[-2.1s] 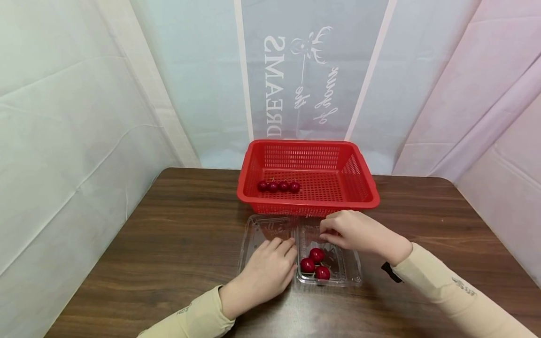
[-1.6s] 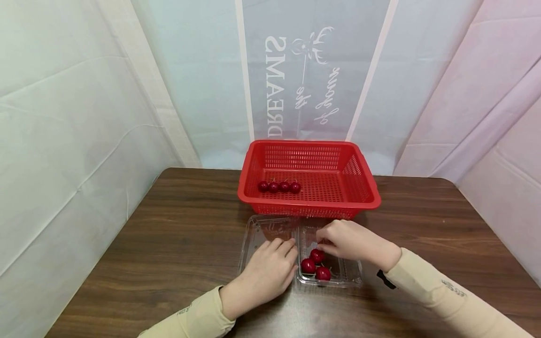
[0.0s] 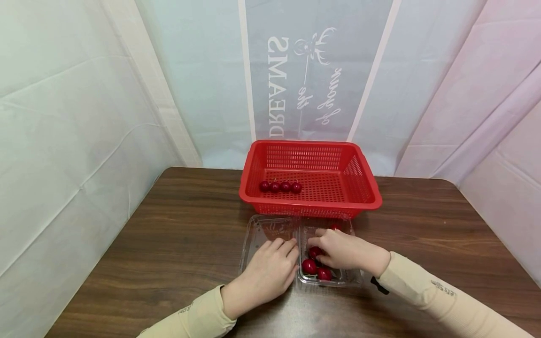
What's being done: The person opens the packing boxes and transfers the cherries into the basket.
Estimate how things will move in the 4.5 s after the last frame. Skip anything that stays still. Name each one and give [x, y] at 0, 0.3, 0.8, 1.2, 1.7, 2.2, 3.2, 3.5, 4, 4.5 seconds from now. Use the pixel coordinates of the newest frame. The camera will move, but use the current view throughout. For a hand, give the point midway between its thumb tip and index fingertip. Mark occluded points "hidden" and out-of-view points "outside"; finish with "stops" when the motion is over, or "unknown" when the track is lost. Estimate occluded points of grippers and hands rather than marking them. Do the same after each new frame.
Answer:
red cherry: [315, 253] [316, 253] [317, 252] [317, 249] [319, 244] [320, 239] [322, 230] [323, 228] [323, 223] [326, 213]
right hand: [319, 256] [317, 259] [320, 258] [322, 254] [322, 251] [322, 247] [324, 236] [325, 235] [326, 230] [328, 219]

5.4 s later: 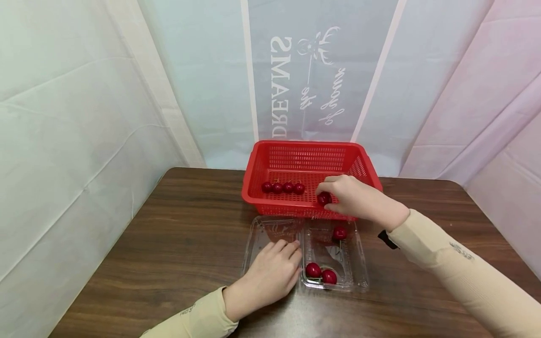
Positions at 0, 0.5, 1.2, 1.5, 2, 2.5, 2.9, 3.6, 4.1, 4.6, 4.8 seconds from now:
red cherry: [324, 198] [320, 192] [320, 186] [319, 183] [318, 179] [315, 177] [314, 176] [311, 175] [309, 178] [308, 181] [307, 183]
right hand: [326, 205] [322, 198] [323, 191] [323, 187] [321, 183] [319, 181] [317, 180] [315, 178] [312, 180] stops

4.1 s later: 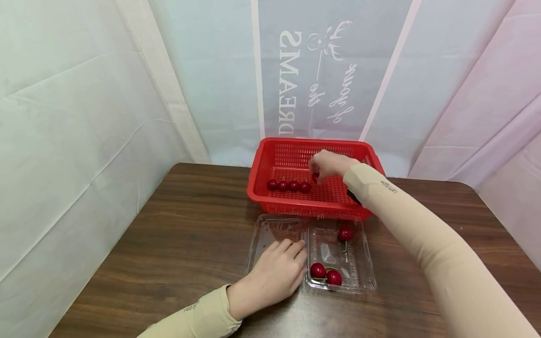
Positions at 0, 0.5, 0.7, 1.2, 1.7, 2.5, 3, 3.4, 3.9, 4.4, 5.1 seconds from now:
red cherry: [316, 177] [314, 180] [314, 181] [314, 185] stops
right hand: [319, 179] [319, 183] [319, 184] [319, 186] [318, 187] [317, 187] [316, 180] [317, 177] [318, 178] [323, 182] [327, 194]

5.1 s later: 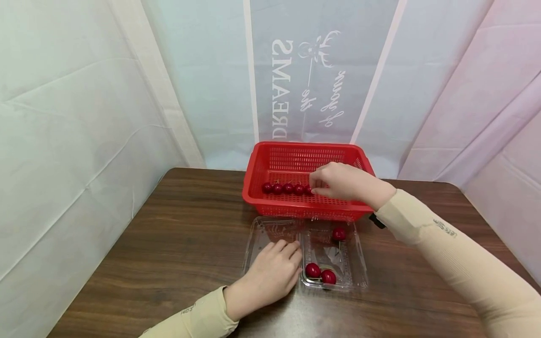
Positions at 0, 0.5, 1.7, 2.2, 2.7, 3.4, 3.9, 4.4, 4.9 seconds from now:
right hand: [319, 195] [324, 205] [331, 234] [333, 249] [336, 268] [336, 282] stops

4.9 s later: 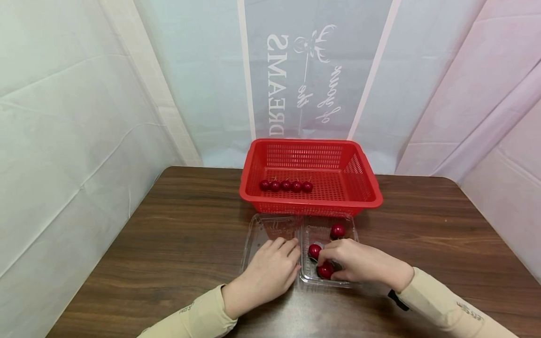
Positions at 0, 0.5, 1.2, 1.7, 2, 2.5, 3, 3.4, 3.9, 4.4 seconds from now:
red cherry: [325, 270] [326, 270] [328, 266] [329, 260] [331, 256] [333, 247] [334, 239] [336, 230] [339, 218] [339, 209]
right hand: [332, 277] [331, 277] [333, 272] [334, 266] [335, 261] [338, 254] [339, 245] [341, 237] [345, 223] [345, 214]

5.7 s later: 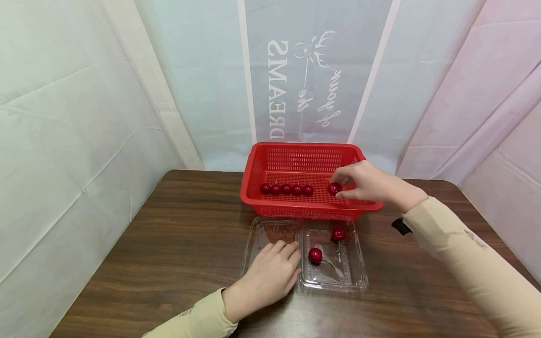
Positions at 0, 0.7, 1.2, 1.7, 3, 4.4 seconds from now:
red cherry: [335, 189] [329, 182] [325, 180] [322, 179] [316, 178] [316, 186]
right hand: [340, 191] [336, 185] [331, 183] [327, 182] [321, 179] [322, 184]

